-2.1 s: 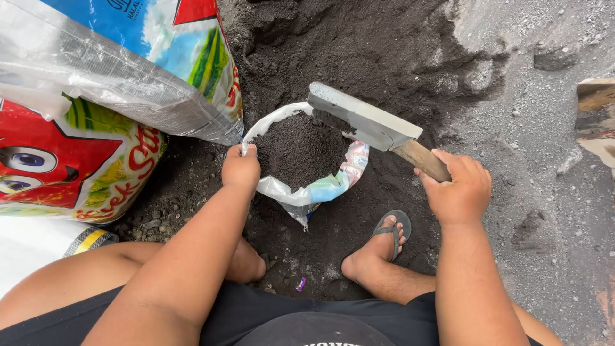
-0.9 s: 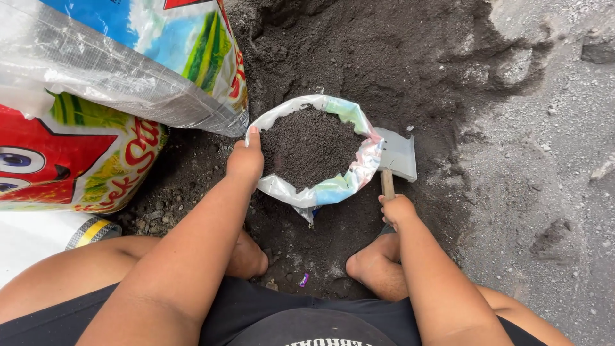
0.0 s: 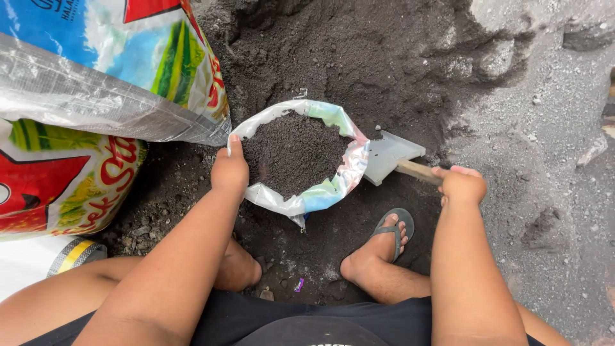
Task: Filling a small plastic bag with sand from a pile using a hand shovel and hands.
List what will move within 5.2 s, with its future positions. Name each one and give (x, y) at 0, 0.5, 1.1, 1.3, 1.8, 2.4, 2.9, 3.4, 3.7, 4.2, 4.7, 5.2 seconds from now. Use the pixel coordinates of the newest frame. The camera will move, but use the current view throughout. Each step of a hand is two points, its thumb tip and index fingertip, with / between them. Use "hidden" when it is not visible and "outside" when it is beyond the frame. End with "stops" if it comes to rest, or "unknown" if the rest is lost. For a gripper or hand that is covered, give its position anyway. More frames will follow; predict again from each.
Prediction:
metal hand shovel with wooden handle: (396, 161) (369, 70) (276, 74) (292, 71) stops
left hand: (232, 134)/(229, 153) (242, 129)/(230, 128) (243, 131)/(229, 129) (241, 130)/(230, 128) (238, 113)/(233, 124) (253, 124)/(238, 128) (239, 123)/(233, 133) (245, 135)/(227, 130) (241, 153)/(230, 160) (243, 171)/(227, 166) (241, 170)/(229, 168) (240, 169)/(220, 171)
right hand: (440, 170)/(457, 171) (409, 55)/(413, 37) (294, 51)/(287, 43) (279, 54)/outside (351, 96)/(358, 103) (349, 129)/(358, 137) (356, 137)/(366, 139) (365, 135)/(382, 131) (359, 146)/(382, 153) (342, 167)/(368, 162) (361, 161)/(362, 156) (370, 162)/(375, 165)

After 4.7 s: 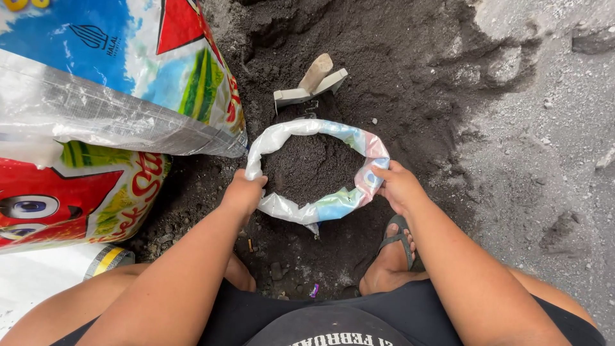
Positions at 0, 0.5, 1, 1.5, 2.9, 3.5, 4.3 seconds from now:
left hand: (262, 177)/(250, 177) (262, 176)/(242, 179) (265, 139)/(257, 141) (267, 142)/(259, 142) (305, 134)/(292, 122) (289, 134)/(264, 127) (284, 193)/(243, 170)
right hand: (373, 168)/(375, 164) (382, 169)/(387, 172) (378, 135)/(379, 141) (377, 144)/(384, 148) (347, 135)/(349, 130) (361, 145)/(390, 140) (349, 194)/(368, 185)

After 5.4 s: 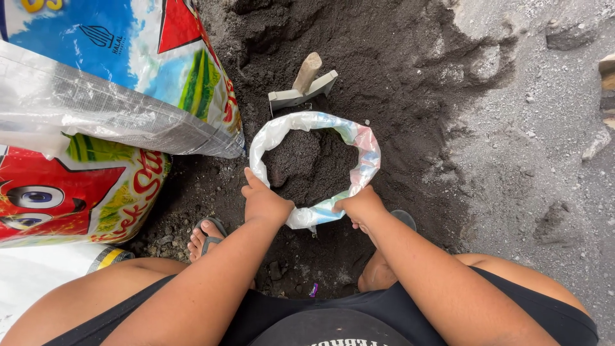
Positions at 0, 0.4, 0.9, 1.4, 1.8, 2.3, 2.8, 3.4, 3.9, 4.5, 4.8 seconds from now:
left hand: (288, 201)/(243, 173) (266, 169)/(247, 177) (265, 173)/(246, 177) (262, 141)/(248, 156) (258, 148)/(251, 147) (278, 134)/(262, 132) (287, 139)/(280, 136) (288, 127)/(286, 110) (296, 126)/(296, 119) (305, 124)/(298, 114) (318, 149)/(308, 135)
right hand: (337, 208)/(356, 197) (356, 174)/(370, 169) (367, 170)/(385, 168) (368, 150)/(372, 154) (369, 149)/(372, 158) (367, 138)/(375, 139) (361, 129)/(366, 126) (343, 135)/(353, 114) (350, 130)/(352, 125) (347, 127)/(351, 120) (336, 142)/(340, 131)

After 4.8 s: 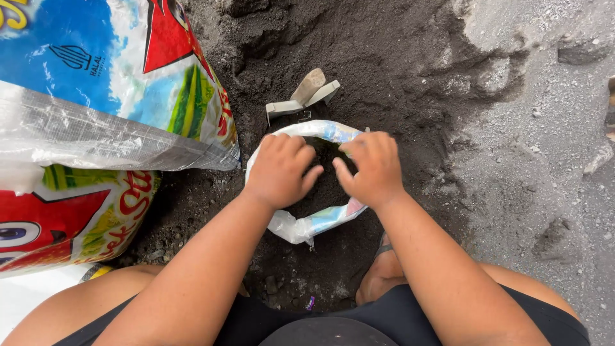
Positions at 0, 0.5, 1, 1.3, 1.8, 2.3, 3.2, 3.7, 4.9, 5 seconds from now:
left hand: (319, 168)/(308, 153) (283, 231)/(289, 213) (283, 244)/(286, 227) (279, 188)/(257, 168) (238, 177)/(228, 171) (278, 155)/(261, 138) (278, 145)/(268, 141) (282, 144)/(266, 138) (267, 195)/(248, 188) (269, 198)/(250, 189)
right hand: (338, 159)/(343, 149) (341, 225)/(337, 206) (338, 238)/(339, 216) (324, 247)/(320, 218) (321, 238)/(323, 228) (314, 245)/(322, 232) (324, 196)/(342, 163) (325, 204)/(336, 176) (371, 170)/(398, 152) (368, 174)/(377, 168)

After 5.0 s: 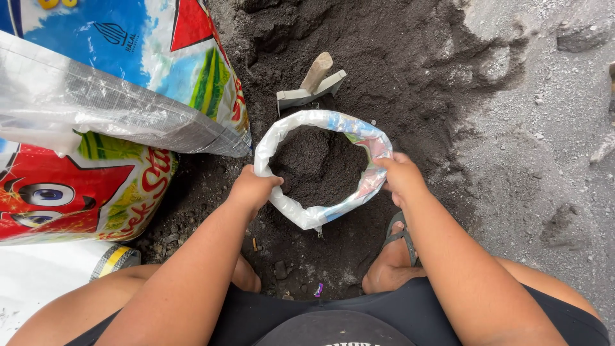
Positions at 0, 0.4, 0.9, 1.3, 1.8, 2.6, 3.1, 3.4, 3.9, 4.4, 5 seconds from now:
small plastic sand bag with rolled rim: (323, 169) (322, 166) (324, 169) (324, 167) (325, 168) (325, 166) (324, 170) (324, 171) (323, 171) (338, 183) (332, 178)
left hand: (280, 180)/(260, 174) (259, 177)/(248, 171) (294, 184)/(272, 193) (279, 201)/(267, 198) (277, 170)/(256, 172) (279, 147)/(258, 123) (267, 131)/(262, 128) (279, 137)/(263, 133) (279, 155)/(265, 160) (298, 178)/(288, 179) (292, 187)/(275, 190)
right hand: (374, 159)/(382, 155) (380, 163)/(392, 157) (370, 160)/(392, 166) (373, 180)/(388, 172) (351, 180)/(380, 188) (351, 179)/(386, 179) (372, 166)/(391, 164) (366, 156)/(388, 151) (364, 145)/(378, 136) (381, 148)/(382, 156) (380, 148)/(387, 149)

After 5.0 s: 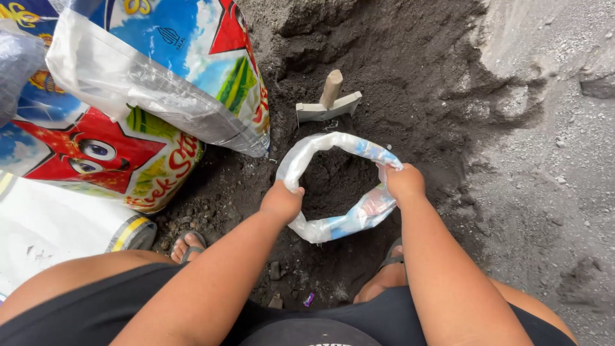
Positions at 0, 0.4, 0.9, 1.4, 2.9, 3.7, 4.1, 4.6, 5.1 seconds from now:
small plastic sand bag with rolled rim: (338, 187) (338, 188) (334, 190) (325, 185) (220, 179) (223, 191) (223, 190) (220, 195) (225, 193)
left hand: (299, 187)/(283, 189) (310, 190)/(291, 197) (296, 184)/(290, 198) (280, 188)/(272, 185) (163, 150)/(143, 144) (250, 130)/(243, 134) (248, 148)/(247, 130) (243, 152)/(239, 153) (259, 163)/(260, 144)
right hand: (389, 168)/(396, 171) (372, 162)/(386, 159) (374, 160)/(381, 164) (357, 150)/(370, 149) (271, 151)/(283, 144) (290, 180)/(295, 149) (276, 175)/(300, 171) (271, 181)/(276, 188) (302, 209)/(303, 194)

